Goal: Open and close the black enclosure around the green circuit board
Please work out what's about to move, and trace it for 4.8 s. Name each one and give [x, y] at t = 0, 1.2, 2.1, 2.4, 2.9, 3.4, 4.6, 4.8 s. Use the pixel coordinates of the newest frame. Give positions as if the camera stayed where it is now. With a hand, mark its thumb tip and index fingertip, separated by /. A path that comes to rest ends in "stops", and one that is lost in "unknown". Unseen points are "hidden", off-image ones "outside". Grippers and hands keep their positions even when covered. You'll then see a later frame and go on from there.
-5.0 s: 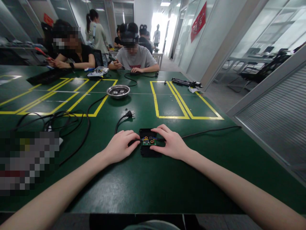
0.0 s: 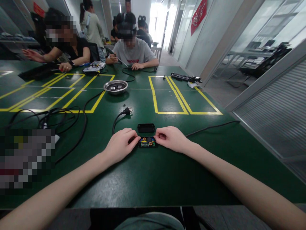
black enclosure lid: [146, 128] [147, 131] [148, 134] [148, 133] [148, 133] [148, 134] [149, 140] [149, 140]
left hand: [139, 137]/[134, 143] [138, 135]/[137, 137] [139, 137]/[138, 138] [139, 135]/[138, 137] [139, 136]/[138, 138] [138, 138]/[138, 140] [141, 147]/[143, 140] [141, 147]/[143, 140]
right hand: [156, 138]/[160, 141] [155, 134]/[157, 129] [155, 134]/[155, 133] [154, 133]/[156, 132] [154, 133]/[155, 133] [155, 135]/[156, 134] [157, 147]/[147, 140] [157, 147]/[147, 138]

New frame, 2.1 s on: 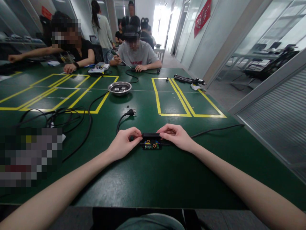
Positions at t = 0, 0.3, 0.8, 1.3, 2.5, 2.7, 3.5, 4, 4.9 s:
black enclosure lid: [151, 135] [151, 134] [151, 135] [151, 136] [152, 141] stops
left hand: [142, 138]/[141, 139] [142, 137]/[141, 138] [142, 137]/[141, 139] [141, 139]/[141, 141] [144, 148]/[146, 141] [144, 148]/[146, 141] [147, 145]/[144, 143] [152, 148]/[150, 140] [153, 150]/[151, 135]
right hand: [158, 136]/[158, 135] [158, 134]/[159, 134] [158, 134]/[158, 135] [158, 136]/[159, 135] [159, 148]/[150, 141] [159, 148]/[150, 140] [154, 146]/[148, 140] [152, 147]/[148, 140] [155, 152]/[155, 140]

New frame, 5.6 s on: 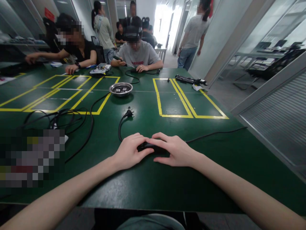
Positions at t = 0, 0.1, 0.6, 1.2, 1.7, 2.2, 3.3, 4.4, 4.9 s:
green circuit board with attached cord: hidden hidden hidden hidden hidden hidden [209, 115] [214, 112] [219, 113]
black enclosure lid: [153, 146] [154, 145] [197, 108] [203, 111] [208, 112] [214, 115] [211, 109] [215, 110] hidden
black enclosure base: [155, 150] [156, 151] [196, 112] [202, 115] [207, 115] [208, 114] [207, 117] [208, 114] [211, 117]
left hand: [153, 150]/[150, 146] [152, 147]/[152, 142] [147, 146]/[154, 138] [145, 148]/[152, 143] [145, 148]/[152, 144] [146, 149]/[153, 144] [147, 150]/[153, 146] [147, 152]/[152, 151] [148, 153]/[153, 152]
right hand: [154, 157]/[146, 141] [155, 154]/[145, 142] [192, 112]/[195, 102] [198, 114]/[201, 108] [202, 115]/[207, 109] [205, 113]/[211, 112] [215, 109]/[214, 111] [206, 113]/[213, 111] [212, 112]/[217, 111]

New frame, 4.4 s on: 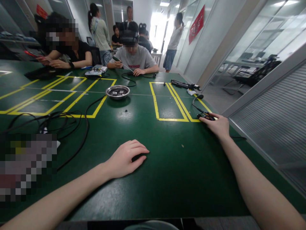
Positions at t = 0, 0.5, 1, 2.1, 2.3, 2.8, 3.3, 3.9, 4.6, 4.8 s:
green circuit board with attached cord: [207, 116] [212, 117] [201, 119] [152, 154] [151, 155] [149, 148] [148, 147] [147, 147] [148, 159] [148, 156]
black enclosure lid: [208, 114] hidden hidden [147, 140] [147, 140] [144, 138] stops
black enclosure base: [202, 118] [205, 120] [191, 121] [156, 173] [157, 171] [150, 160] stops
left hand: [145, 157]/[150, 155] [146, 158]/[151, 157] [146, 157]/[150, 157] [143, 158]/[144, 158] [142, 156]/[143, 157] [140, 150]/[142, 149] [140, 148]/[140, 148] [138, 149]/[139, 148] [135, 160]/[133, 163] [135, 157]/[133, 160]
right hand: [200, 117]/[207, 115] [206, 116]/[210, 115] [190, 121]/[197, 118] [154, 170]/[149, 148] [155, 168]/[150, 147] [148, 158]/[146, 140] [148, 157]/[147, 138] [151, 151]/[150, 138] [162, 159]/[164, 161] [161, 157]/[161, 159]

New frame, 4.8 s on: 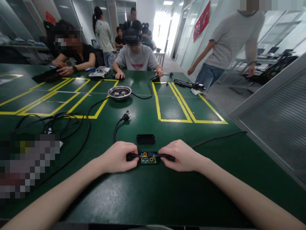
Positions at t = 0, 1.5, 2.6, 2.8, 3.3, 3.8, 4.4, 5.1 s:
green circuit board with attached cord: [149, 158] [147, 151] [147, 152] [147, 152] [147, 152] hidden hidden hidden
black enclosure lid: [146, 139] [146, 139] [147, 142] [148, 141] [148, 145] [148, 151] [150, 149] [149, 153]
black enclosure base: [149, 163] [147, 154] [148, 155] [148, 155] [148, 155] [148, 156] [150, 154] [149, 157]
left hand: [135, 159]/[134, 161] [133, 146]/[131, 152] [137, 143]/[137, 145] [137, 143]/[137, 145] [136, 143]/[137, 147] [137, 144]/[137, 147] [143, 155]/[146, 147] [146, 157]/[146, 151]
right hand: [162, 159]/[163, 161] [157, 144]/[158, 146] [157, 142]/[157, 145] [157, 143]/[156, 140] [157, 147]/[152, 144] [158, 157]/[156, 150] [156, 157]/[152, 148] [150, 159]/[146, 150]

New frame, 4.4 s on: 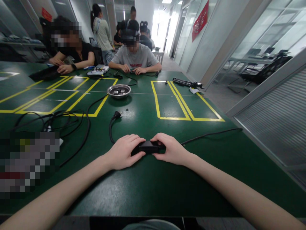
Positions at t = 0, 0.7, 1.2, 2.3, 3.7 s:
black enclosure lid: [149, 146] [149, 149] [148, 150] [148, 149] [177, 117]
black enclosure base: [149, 151] [149, 153] [148, 154] [148, 155] [176, 121]
left hand: [143, 152]/[146, 144] [145, 154]/[146, 148] [148, 155]/[146, 147] [147, 157]/[143, 147] [142, 147]/[148, 138]
right hand: [155, 154]/[151, 146] [150, 155]/[146, 147] [150, 155]/[144, 146] [150, 157]/[146, 145] [174, 123]/[172, 113]

